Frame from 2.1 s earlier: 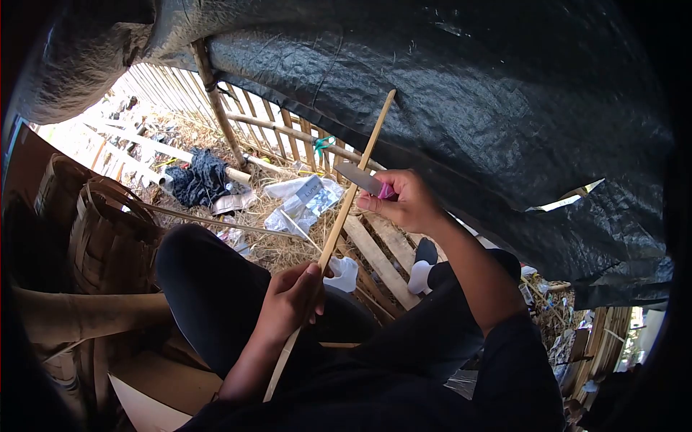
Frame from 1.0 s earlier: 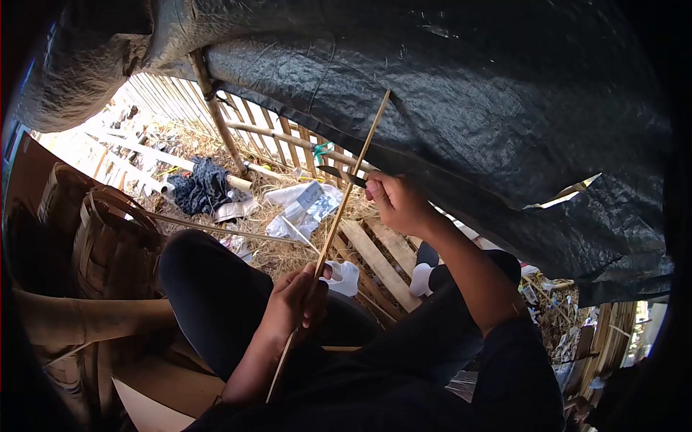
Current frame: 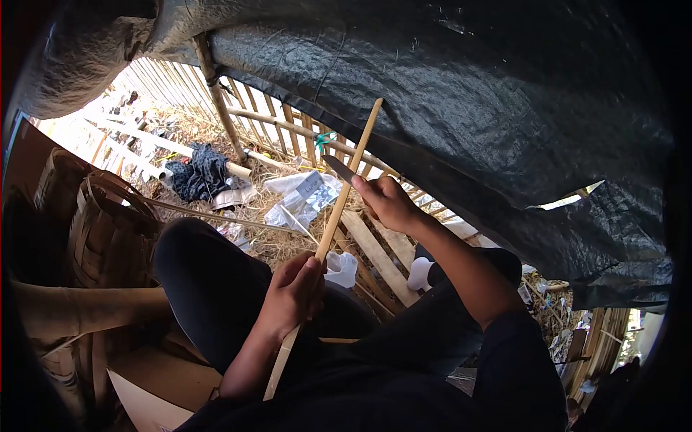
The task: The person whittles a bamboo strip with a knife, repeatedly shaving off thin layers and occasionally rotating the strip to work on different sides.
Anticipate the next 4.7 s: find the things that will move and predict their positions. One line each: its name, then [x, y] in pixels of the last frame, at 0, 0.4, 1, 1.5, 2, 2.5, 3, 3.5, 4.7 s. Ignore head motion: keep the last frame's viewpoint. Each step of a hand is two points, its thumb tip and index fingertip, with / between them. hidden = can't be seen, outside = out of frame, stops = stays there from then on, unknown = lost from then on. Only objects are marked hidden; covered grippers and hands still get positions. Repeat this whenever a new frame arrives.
knife with pink handle: [356, 180] [356, 182] [354, 186] [349, 194] [360, 178] [345, 203] [355, 185] [338, 210] [347, 207]
left hand: [316, 255]/[325, 273] [313, 254]/[324, 272] [313, 255]/[325, 272] [309, 251]/[323, 268] [311, 252]/[326, 269] [309, 250]/[324, 267] [309, 251]/[323, 266] [307, 250]/[322, 265] [309, 257]/[332, 260]
right hand: [355, 177]/[376, 205] [355, 180]/[377, 207] [353, 184]/[377, 211] [348, 191]/[370, 218] [358, 174]/[379, 203] [343, 199]/[366, 228] [352, 182]/[372, 210] [338, 207]/[362, 234] [349, 211]/[370, 230]

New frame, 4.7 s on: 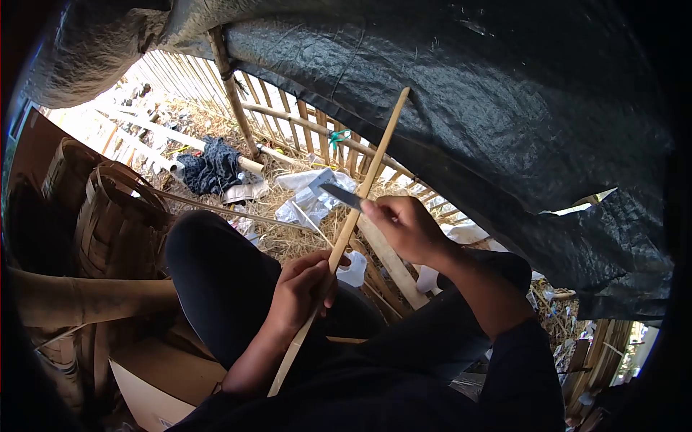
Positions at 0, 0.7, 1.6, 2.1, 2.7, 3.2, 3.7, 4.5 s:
long bamboo strip: [343, 240] [351, 249] [352, 248] [344, 241] [332, 248] [328, 245] [327, 242] [331, 234]
knife with pink handle: [363, 205] [367, 243] [402, 197] [374, 210] [355, 236] [354, 212] [339, 238] [386, 163]
left hand: [323, 255]/[346, 258] [334, 264]/[349, 267] [331, 265]/[355, 269] [322, 251]/[342, 271] [325, 253]/[336, 271] [322, 247]/[334, 263] [318, 243]/[333, 259] [319, 237]/[338, 256]
right hand: [365, 209]/[386, 229] [353, 265]/[368, 252] [392, 220]/[389, 210] [371, 213]/[384, 221] [359, 222]/[374, 236] [365, 194]/[376, 212] [345, 217]/[364, 239] [383, 160]/[393, 194]

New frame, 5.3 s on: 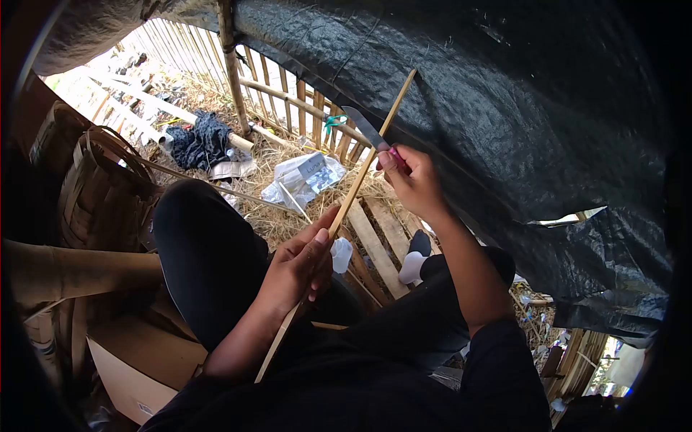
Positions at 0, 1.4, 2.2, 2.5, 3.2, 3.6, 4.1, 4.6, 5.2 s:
long bamboo strip: [336, 224] [335, 241] [338, 235] [335, 234] [329, 232] [325, 236] [329, 237] [327, 241] [326, 231]
knife with pink handle: [379, 144] [388, 149] [386, 153] [377, 158] [373, 158] [357, 180] [362, 176] [359, 182] [349, 202]
left hand: [324, 230]/[333, 211] [330, 242]/[346, 236] [330, 239]/[345, 236] [326, 239]/[342, 233] [317, 236]/[336, 228] [310, 248]/[334, 228] [310, 242]/[336, 227] [308, 249]/[321, 222] [305, 245]/[318, 215]
right hand: [381, 151]/[383, 171] [388, 150]/[404, 177] [385, 157]/[398, 185] [373, 165]/[389, 193] [375, 158]/[388, 187] [359, 182]/[375, 209] [365, 177]/[381, 206] [361, 182]/[375, 210] [352, 204]/[362, 223]

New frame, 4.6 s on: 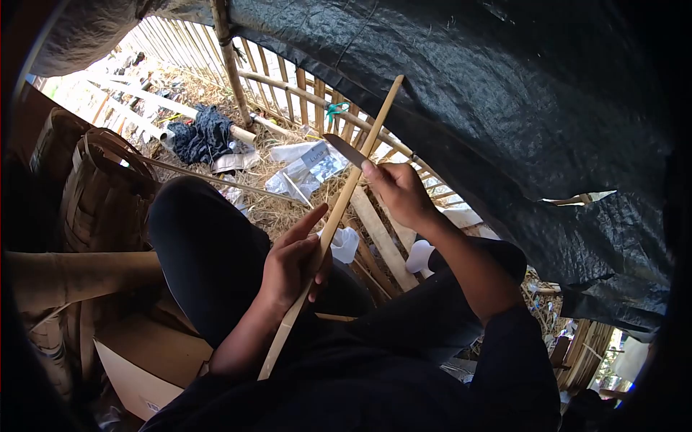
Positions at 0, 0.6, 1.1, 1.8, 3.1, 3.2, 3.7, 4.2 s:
knife with pink handle: [364, 164] [354, 185] [348, 192] [344, 199] [335, 210] [347, 187] [351, 185] [331, 216]
right hand: [366, 164]/[382, 193] [358, 187]/[369, 206] [349, 194]/[355, 210] [344, 198]/[352, 213] [336, 210]/[343, 225] [347, 193]/[355, 209] [354, 182]/[357, 204] [338, 213]/[346, 229]

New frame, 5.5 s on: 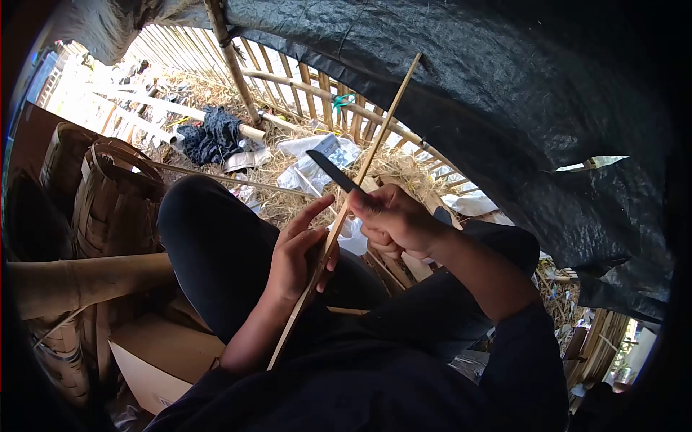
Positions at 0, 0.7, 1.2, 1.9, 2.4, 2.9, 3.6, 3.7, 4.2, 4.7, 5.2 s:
long bamboo strip: [343, 213] [343, 207] [341, 216] [322, 218] [323, 215] [327, 214] [336, 217] [341, 220] [341, 211] [343, 211] [330, 264]
knife with pink handle: [353, 189] [376, 152] [359, 210] [357, 197] [350, 193] [355, 176] [371, 151] [389, 136] [405, 117] [394, 104] [433, 121]
left hand: [319, 225]/[332, 198] [318, 215]/[332, 195] [331, 212]/[349, 232] [320, 212]/[335, 230] [309, 213]/[332, 232] [321, 215]/[320, 240] [328, 217]/[334, 244] [333, 219]/[342, 244] [332, 218]/[339, 244] [338, 214]/[353, 236] [369, 191]/[377, 202]
right hand: [352, 192]/[385, 228] [387, 156]/[394, 169] [365, 191]/[377, 212] [360, 181]/[371, 200] [355, 180]/[369, 205] [363, 163]/[379, 186] [381, 136]/[393, 159] [391, 125]/[403, 147] [414, 105]/[423, 130] [379, 110]/[403, 132] [410, 128]/[410, 139]

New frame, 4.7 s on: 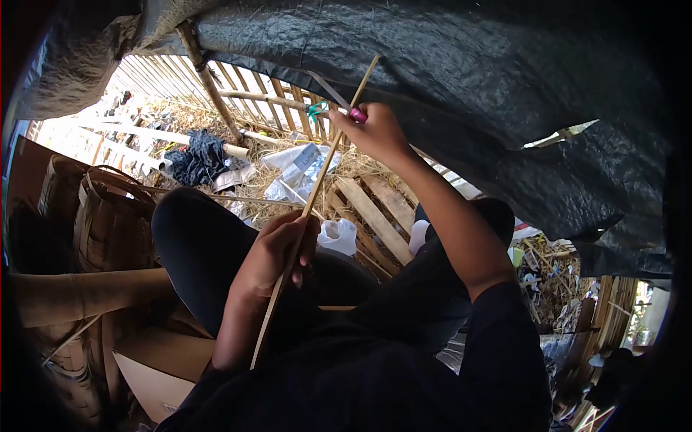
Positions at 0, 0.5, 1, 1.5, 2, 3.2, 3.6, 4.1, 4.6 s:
long bamboo strip: [309, 207] [300, 255] [294, 275] [242, 217] [273, 156] [279, 279] [284, 245] [298, 219] [307, 223]
knife with pink handle: [347, 106] [371, 115] [387, 145] [382, 98] [351, 94] [318, 171] [339, 176] [333, 168] [338, 159]
left hand: [300, 209]/[317, 228] [316, 183]/[330, 194] [334, 194]/[342, 217] [256, 120]/[278, 136] [287, 120]/[297, 122] [269, 275]/[303, 298] [270, 232]/[311, 257] [290, 195]/[296, 234] [304, 207]/[311, 241]
right hand: [333, 114]/[360, 130] [348, 125]/[356, 135] [366, 156]/[390, 177] [360, 116]/[373, 127] [345, 102]/[361, 103] [299, 196]/[318, 204] [343, 155]/[368, 185] [338, 139]/[364, 171] [349, 140]/[365, 164]

